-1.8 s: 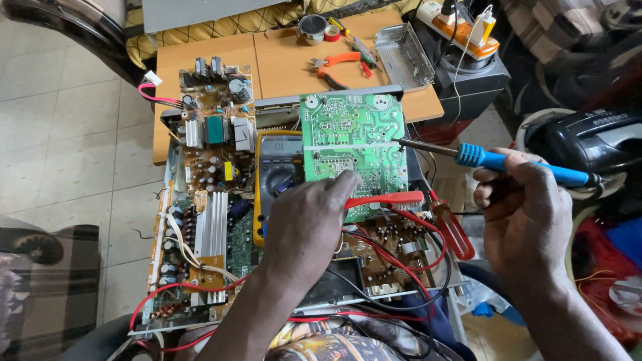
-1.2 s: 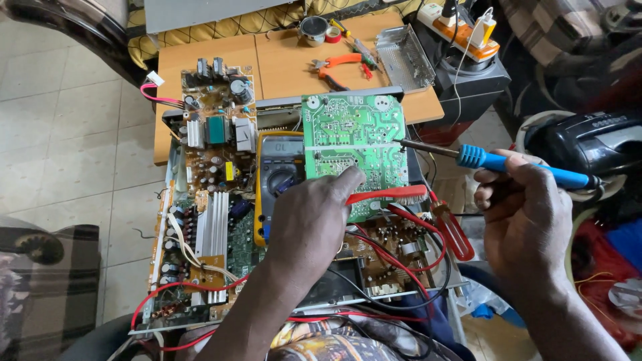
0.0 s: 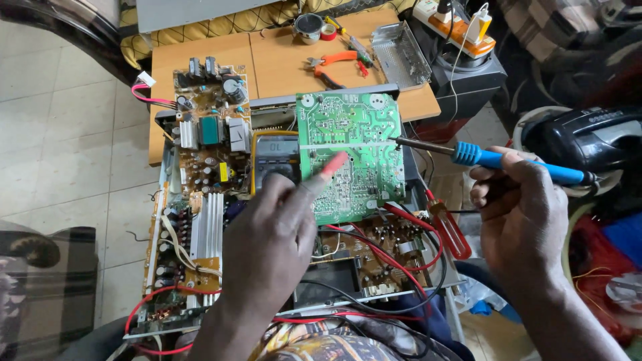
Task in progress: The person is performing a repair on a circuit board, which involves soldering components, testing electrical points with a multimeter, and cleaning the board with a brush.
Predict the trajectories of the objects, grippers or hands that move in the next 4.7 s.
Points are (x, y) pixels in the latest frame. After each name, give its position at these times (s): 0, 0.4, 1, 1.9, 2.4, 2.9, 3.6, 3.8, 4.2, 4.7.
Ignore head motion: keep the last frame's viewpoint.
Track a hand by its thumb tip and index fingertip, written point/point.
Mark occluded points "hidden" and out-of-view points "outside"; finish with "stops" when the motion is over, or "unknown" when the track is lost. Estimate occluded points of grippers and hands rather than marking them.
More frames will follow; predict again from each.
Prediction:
red toothbrush: (323, 175) (322, 174) (313, 219) (293, 219) (279, 201) stops
blue soldering iron: (490, 159) (488, 158) (486, 160) (467, 170) (457, 173) (451, 175) (447, 175) stops
left hand: (303, 212)/(323, 167) (305, 209)/(318, 175) (307, 236)/(331, 214) (286, 239)/(310, 212) (279, 217)/(295, 191) (278, 212)/(295, 186) (278, 215)/(296, 190) stops
right hand: (509, 161)/(489, 153) (507, 162)/(489, 154) (505, 163)/(488, 154) (485, 169)/(467, 165) (474, 172)/(458, 167) (466, 171)/(455, 168) (460, 173)/(451, 170) stops

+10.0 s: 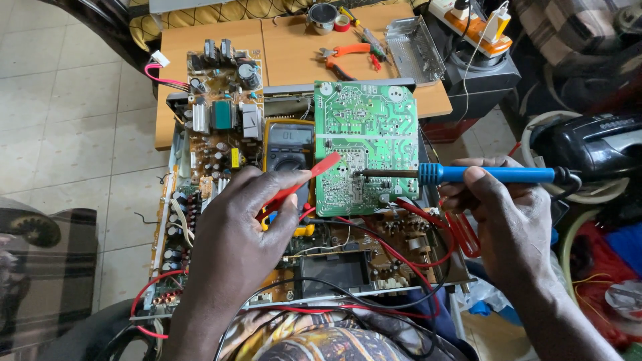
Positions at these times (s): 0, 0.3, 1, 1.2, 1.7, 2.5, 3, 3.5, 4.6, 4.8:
red toothbrush: (296, 187) (296, 187) (303, 197) (332, 187) (316, 229) (301, 213) (301, 215) (308, 210) (317, 195) (355, 203)
blue soldering iron: (456, 174) (458, 175) (469, 178) (473, 175) (472, 180) (463, 178) (461, 181) (461, 181) (463, 183) (504, 172)
left hand: (291, 201)/(308, 175) (292, 200)/(307, 175) (299, 210)/(316, 184) (312, 212)/(326, 187) (305, 243)/(329, 225) (290, 227)/(311, 202) (289, 227)/(310, 202) (292, 225)/(313, 202) (297, 222)/(316, 192) (335, 235)/(368, 184)
right hand: (473, 171)/(461, 175) (474, 173)/(461, 173) (488, 178)/(471, 171) (494, 173)/(480, 171) (491, 180)/(472, 175) (478, 177)/(465, 172) (477, 179)/(464, 173) (478, 179)/(463, 174) (475, 178)/(468, 181) (524, 178)/(514, 169)

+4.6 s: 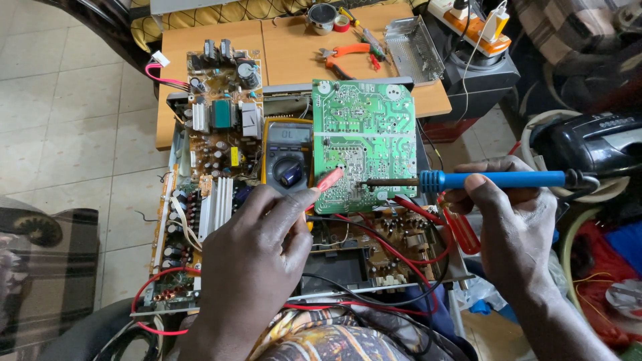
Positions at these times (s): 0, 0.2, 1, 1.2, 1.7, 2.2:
red toothbrush: (315, 193) (353, 200) (353, 217) (318, 196) (303, 188) (303, 192)
blue soldering iron: (459, 180) (500, 169) (494, 171) (471, 179) (463, 180) (463, 180)
left hand: (295, 219)/(314, 190) (333, 232)/(365, 181) (334, 243)/(350, 216) (306, 217)/(319, 191) (289, 212)/(302, 186) (292, 213)/(305, 188)
right hand: (471, 175)/(465, 178) (519, 175)/(510, 165) (516, 173)/(502, 168) (490, 179)/(479, 175) (478, 176)/(465, 172) (477, 176)/(469, 178)

